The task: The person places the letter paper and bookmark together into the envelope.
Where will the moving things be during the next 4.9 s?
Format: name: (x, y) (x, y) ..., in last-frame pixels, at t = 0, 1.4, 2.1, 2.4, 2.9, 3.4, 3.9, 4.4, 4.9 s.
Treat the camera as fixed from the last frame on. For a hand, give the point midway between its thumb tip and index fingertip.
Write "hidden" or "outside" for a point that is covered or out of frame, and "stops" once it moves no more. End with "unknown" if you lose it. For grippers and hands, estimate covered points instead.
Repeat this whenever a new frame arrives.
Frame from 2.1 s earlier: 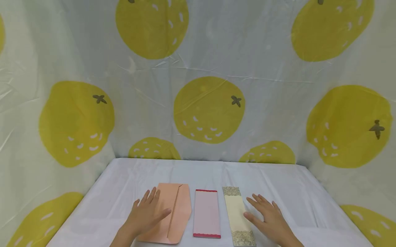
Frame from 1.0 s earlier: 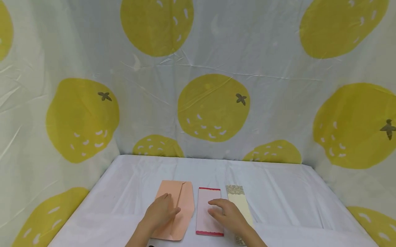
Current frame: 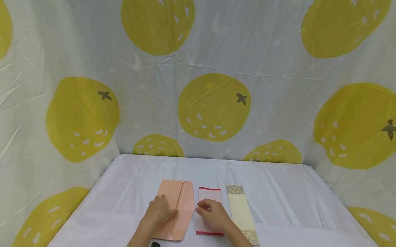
left hand: (174, 207) (172, 208) (171, 203) (173, 202) (178, 198) stops
right hand: (200, 210) (196, 207) (195, 205) stops

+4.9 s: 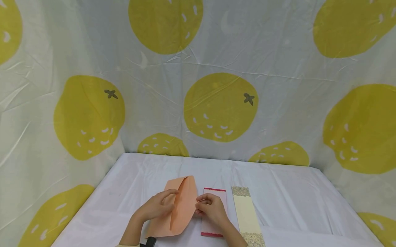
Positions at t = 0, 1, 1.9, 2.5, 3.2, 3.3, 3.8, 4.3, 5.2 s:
pink letter paper with red edges: (215, 212) (215, 212) (215, 212) (213, 213) (216, 209) (216, 207) (216, 203) (211, 200) (192, 202)
right hand: (199, 204) (233, 198) (231, 214) (230, 212) (232, 206) (232, 205) (233, 201) (227, 197) (208, 199)

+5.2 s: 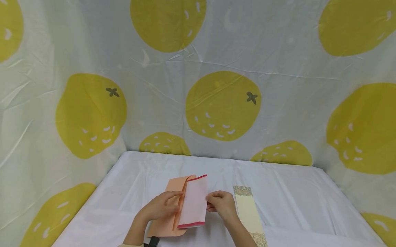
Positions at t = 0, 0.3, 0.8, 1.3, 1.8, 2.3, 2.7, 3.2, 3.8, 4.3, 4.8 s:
pink letter paper with red edges: (194, 202) (191, 203) (188, 203) (186, 204) (185, 204) (183, 204) (182, 205) (181, 206) (181, 206) hidden hidden
right hand: (210, 198) (207, 199) (202, 200) (198, 200) (196, 202) (191, 203) (188, 204) (187, 205) (186, 205) (191, 204) (203, 207)

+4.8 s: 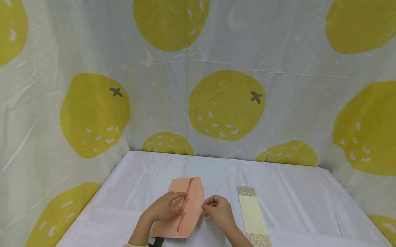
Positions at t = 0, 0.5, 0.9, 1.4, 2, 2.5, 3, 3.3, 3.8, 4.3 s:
right hand: (207, 207) (224, 210) (237, 211) (257, 214) (267, 214) (265, 215) (265, 218) (266, 219) (267, 213) (265, 213)

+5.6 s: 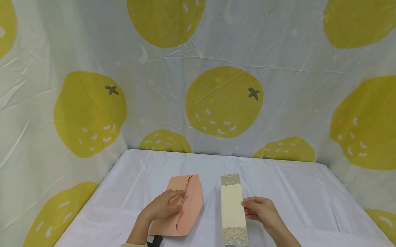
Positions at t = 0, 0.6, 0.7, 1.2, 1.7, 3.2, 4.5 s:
cream bookmark with patterned ends: (233, 207) (220, 206) (218, 206) (212, 204) (204, 204) (192, 204) (186, 205)
right hand: (246, 204) (232, 202) (231, 202) (224, 201) (216, 200) (204, 202) (192, 203)

